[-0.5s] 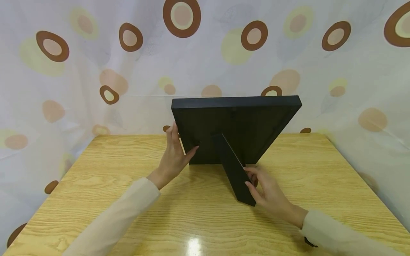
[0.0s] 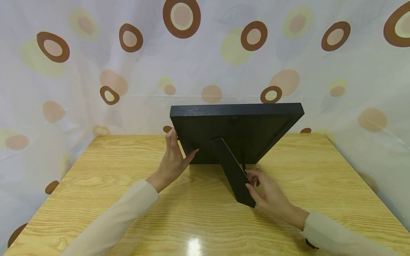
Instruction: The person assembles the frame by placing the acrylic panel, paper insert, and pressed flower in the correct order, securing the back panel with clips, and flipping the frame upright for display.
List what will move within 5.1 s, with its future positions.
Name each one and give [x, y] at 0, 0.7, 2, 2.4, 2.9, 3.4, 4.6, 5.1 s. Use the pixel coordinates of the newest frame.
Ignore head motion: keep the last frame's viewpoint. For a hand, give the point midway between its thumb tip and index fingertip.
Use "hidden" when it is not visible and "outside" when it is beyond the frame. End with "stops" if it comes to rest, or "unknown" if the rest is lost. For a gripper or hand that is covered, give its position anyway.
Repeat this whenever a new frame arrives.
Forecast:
black picture frame: [232, 134] [231, 135] [231, 131] [231, 131] [231, 133] [231, 133] [231, 139] [232, 143]
left hand: [193, 141] [190, 139] [202, 153] [210, 161] [213, 164] [207, 167] [232, 178] [246, 183]
right hand: [249, 175] [271, 153] [262, 127] [255, 121] [259, 111] [270, 92] [250, 83] [245, 84]

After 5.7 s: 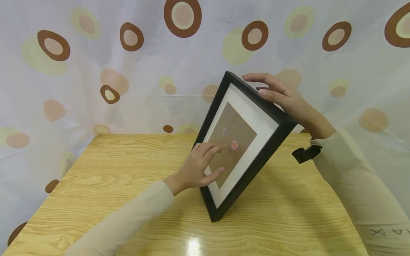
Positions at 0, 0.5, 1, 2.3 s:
left hand: [228, 156] [208, 133] [209, 135] unknown
right hand: [255, 87] [270, 101] [269, 106] unknown

